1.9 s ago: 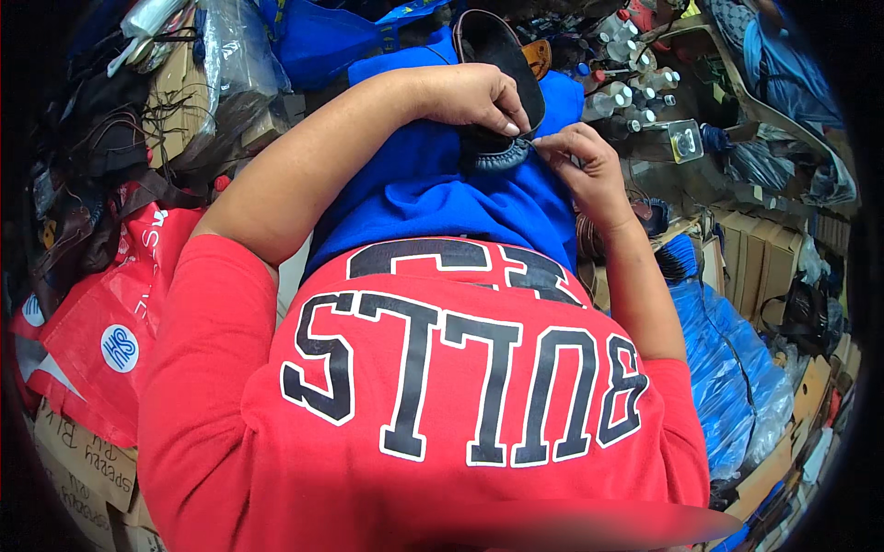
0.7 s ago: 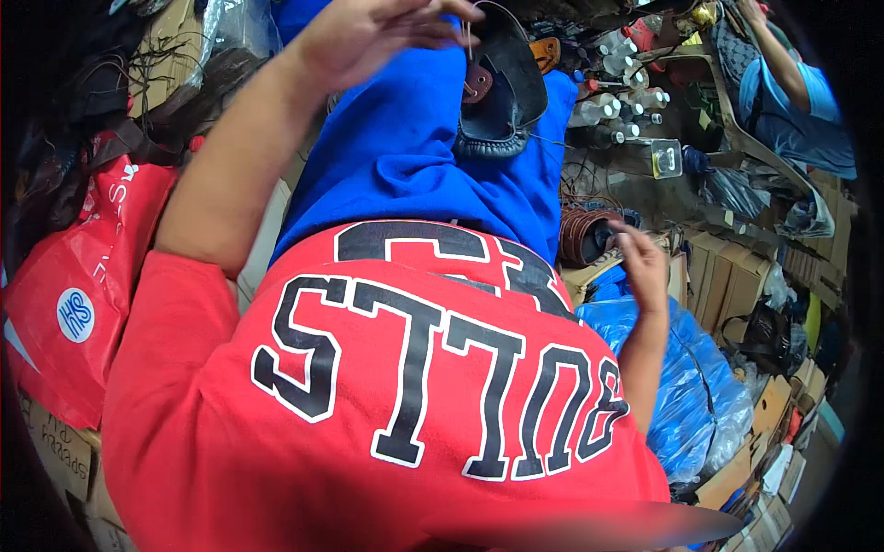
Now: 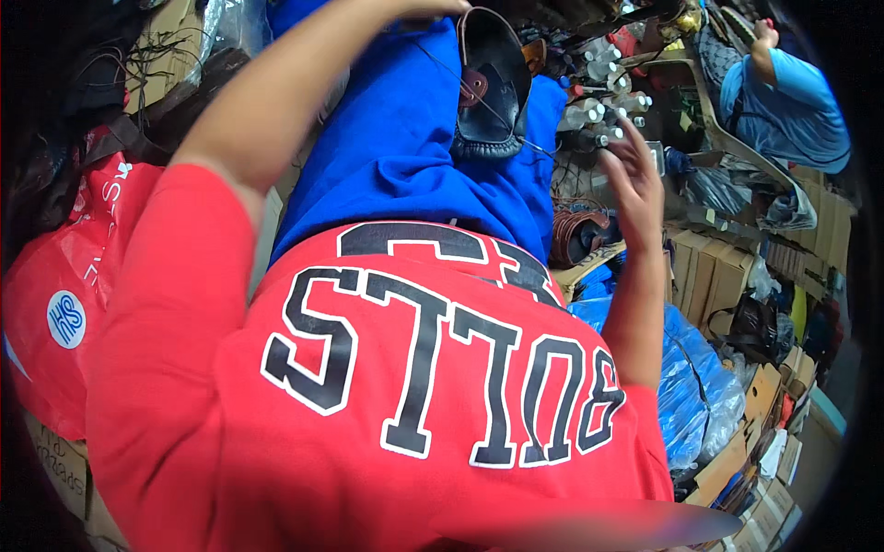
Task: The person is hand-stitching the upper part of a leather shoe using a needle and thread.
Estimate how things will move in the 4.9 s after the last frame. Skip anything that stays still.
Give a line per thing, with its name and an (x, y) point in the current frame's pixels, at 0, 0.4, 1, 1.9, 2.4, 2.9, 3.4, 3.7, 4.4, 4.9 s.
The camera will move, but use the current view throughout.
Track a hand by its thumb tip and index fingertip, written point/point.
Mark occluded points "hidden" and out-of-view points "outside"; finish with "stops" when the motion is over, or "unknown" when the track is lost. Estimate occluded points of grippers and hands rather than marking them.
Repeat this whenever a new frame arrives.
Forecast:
metal sewing needle: hidden hidden hidden (530, 151) (529, 140) (525, 134) (519, 140) (509, 140) stops
dark stitching thread: (511, 131) hidden hidden (520, 140) (523, 139) (524, 136) (510, 109) (495, 122) (499, 130) (500, 131)
left hand: (444, 4)/(420, 9) (461, 44)/(442, 29) (528, 122)/(537, 105) (519, 133)/(524, 129) (515, 133)/(529, 129) (506, 132)/(526, 128) (485, 73)/(514, 65) (450, 116)/(478, 107) (470, 130)/(484, 129) (470, 131)/(482, 131)
right hand: (599, 158)/(612, 124) (497, 133)/(514, 134) (517, 153)/(542, 151) (550, 171)/(544, 156) (545, 157)/(539, 144) (537, 146)/(533, 140) (528, 153)/(527, 140) (525, 175)/(515, 148) (543, 161)/(519, 144) (541, 165)/(516, 143)

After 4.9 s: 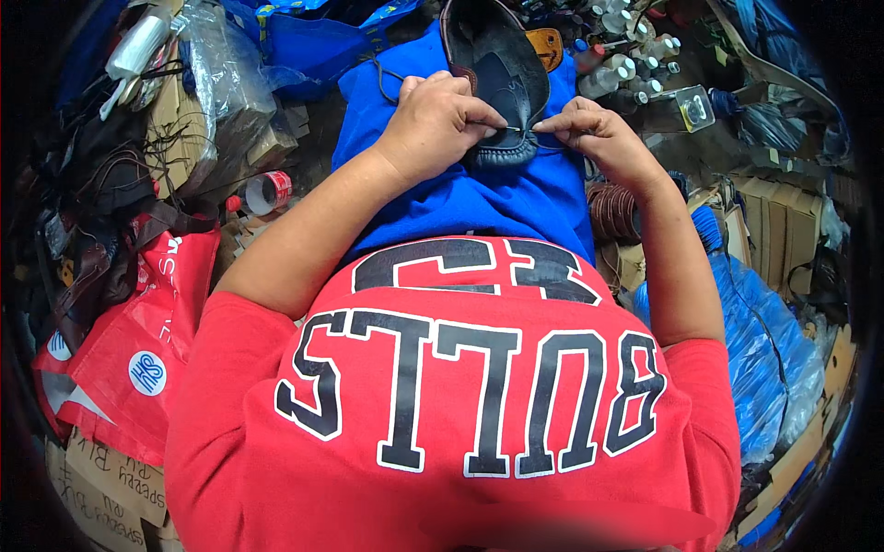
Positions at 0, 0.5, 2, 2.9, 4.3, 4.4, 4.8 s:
black leather shoe: (497, 83) (494, 82) (488, 74) (473, 80) (486, 75) (486, 76) (485, 82)
left hand: (485, 130)/(497, 127) (486, 134)/(500, 116) (494, 127)/(499, 126) (406, 147)/(411, 145) (509, 129)/(525, 119) (508, 129)/(525, 120) (497, 133)/(521, 124)
right hand: (571, 146)/(537, 130) (549, 148)/(535, 123) (561, 115)/(558, 111) (591, 159)/(586, 159) (548, 140)/(537, 128) (548, 140)/(536, 127) (554, 133)/(535, 130)

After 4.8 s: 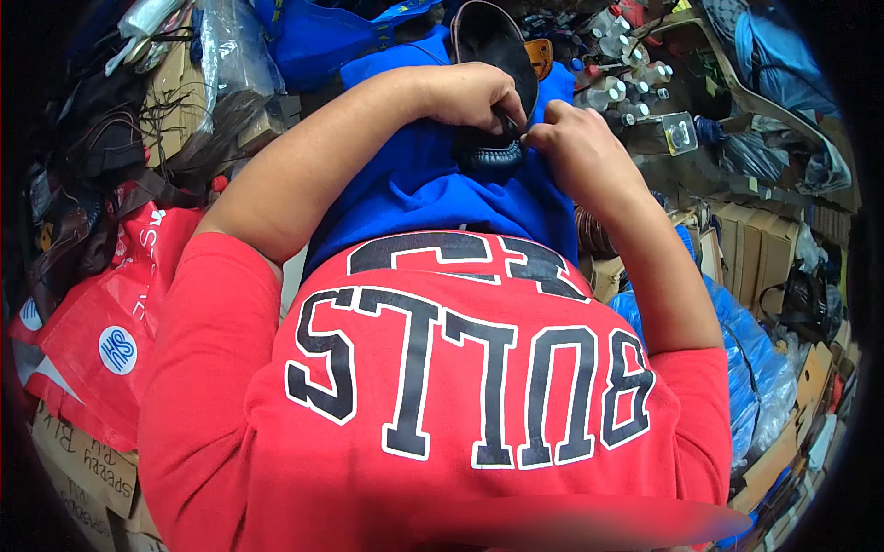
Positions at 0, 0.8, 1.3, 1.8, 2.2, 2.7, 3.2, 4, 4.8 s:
black leather shoe: (493, 88) (486, 87) (486, 87) (486, 87) (482, 84) (475, 73) (475, 57) (476, 72) (484, 74)
dark stitching thread: (533, 133) (551, 127) (551, 134) (522, 124) (455, 92) (442, 76) hidden hidden (518, 122)
left hand: (496, 138)/(519, 132) (445, 147)/(453, 118) outside/(426, 45) outside/(376, 15) (464, 54)/(435, 38) (433, 40)/(419, 23) (522, 86)/(530, 64) (517, 112)/(509, 99) (516, 115)/(530, 111)
right hand: (551, 144)/(533, 139) (700, 169)/(682, 153) (600, 195)/(604, 201) (662, 156)/(670, 138) (508, 116)/(515, 78) (502, 123)/(528, 129) (517, 103)/(543, 95) (580, 164)/(598, 181) (551, 139)/(540, 126)

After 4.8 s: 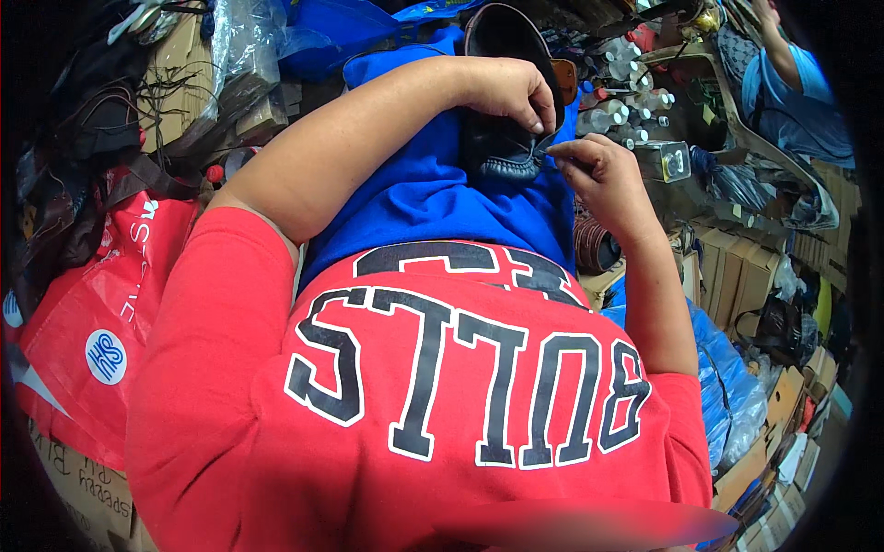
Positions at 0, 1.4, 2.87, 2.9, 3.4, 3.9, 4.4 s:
dark stitching thread: (536, 146) (523, 138) (526, 139) (526, 139) (527, 142) (524, 140) (513, 144)
left hand: (533, 137)/(546, 134) (485, 138)/(501, 141) (492, 138)/(502, 137) (493, 140)/(503, 139) (493, 146)/(504, 140) (505, 151)/(508, 140) (482, 142)/(486, 141)
right hand: (566, 167)/(557, 152) (567, 167)/(540, 149) (547, 168)/(536, 146) (546, 167)/(536, 146) (548, 173)/(539, 146) (535, 158)/(533, 145) (552, 160)/(559, 159)

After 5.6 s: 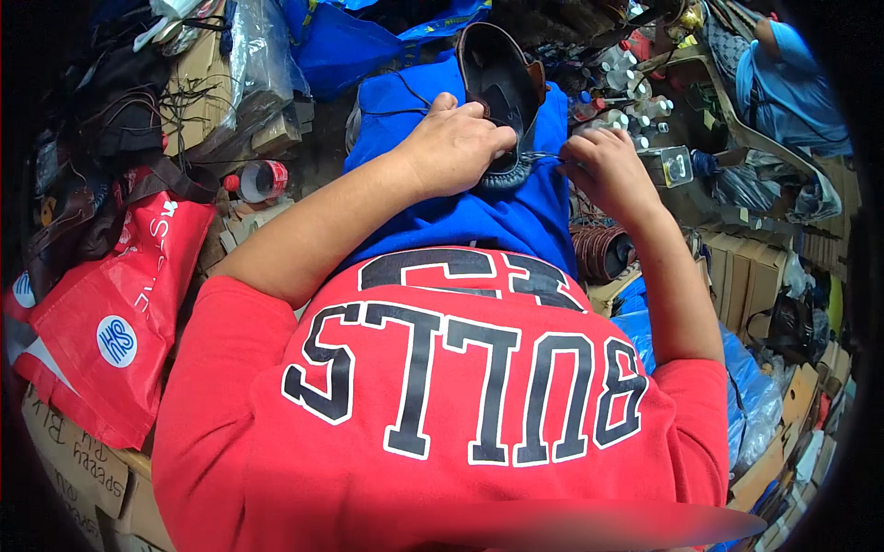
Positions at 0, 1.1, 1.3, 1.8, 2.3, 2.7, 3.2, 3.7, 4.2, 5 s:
metal sewing needle: (543, 156) (548, 158) (549, 159) (547, 156) (562, 167) (573, 176) (586, 187) (562, 167) (537, 149) hidden
dark stitching thread: (533, 157) (542, 175) (544, 176) (546, 141) (517, 140) (491, 140) (495, 145) (499, 147) (533, 151) (544, 150)
left hand: (492, 151)/(497, 152) (524, 157)/(499, 156) (526, 166)/(500, 159) (521, 149)/(503, 153) (478, 150)/(491, 151) (348, 126)/(350, 118) (362, 141)/(361, 128) (430, 102)/(439, 72) (519, 154)/(517, 136) (502, 159)/(524, 151)
right hand: (564, 167)/(570, 157) (578, 201)/(585, 193) (559, 182)/(562, 177) (576, 148)/(578, 135) (556, 157)/(537, 148) (638, 160)/(637, 157) (609, 195)/(609, 192) (626, 188)/(624, 178) (555, 155)/(546, 146) (548, 168)/(534, 163)

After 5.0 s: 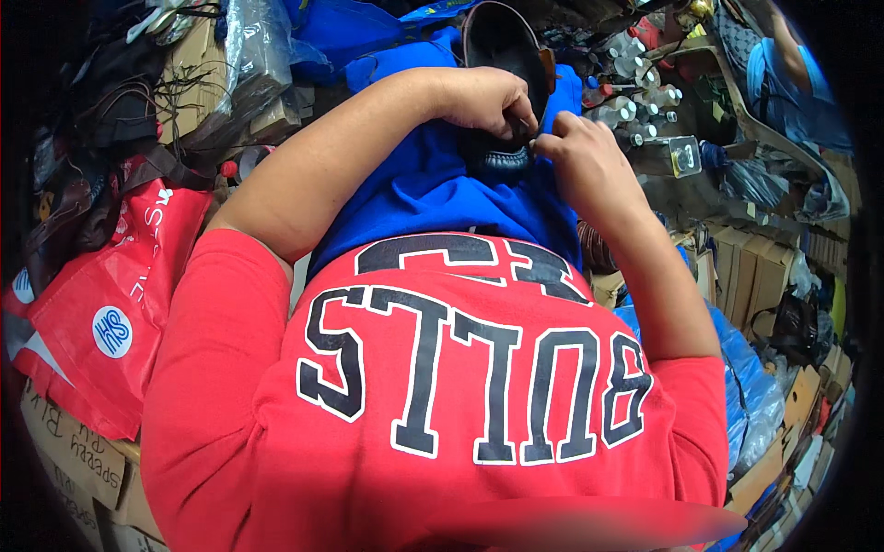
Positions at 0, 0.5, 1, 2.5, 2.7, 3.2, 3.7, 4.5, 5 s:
metal sewing needle: hidden hidden hidden (570, 164) (570, 149) (548, 138) (550, 134) hidden hidden
dark stitching thread: (552, 135) (561, 134) (580, 151) (551, 150) (551, 145) (541, 137) (544, 134) (488, 106) (508, 121)
left hand: (508, 142)/(531, 136) (465, 144)/(467, 120) (445, 13)/(469, 50) (541, 125)/(534, 105) (538, 120)/(540, 107) (538, 122)/(548, 115) (530, 127)/(546, 117) (417, 62)/(459, 44) (471, 112)/(499, 109)
right hand: (556, 153)/(541, 148) (634, 152)/(625, 158) (739, 183)/(716, 143) (581, 178)/(606, 189) (582, 166)/(581, 159) (577, 153)/(563, 136) (569, 143)/(559, 133) (557, 168)/(541, 142) (550, 172)/(537, 141)

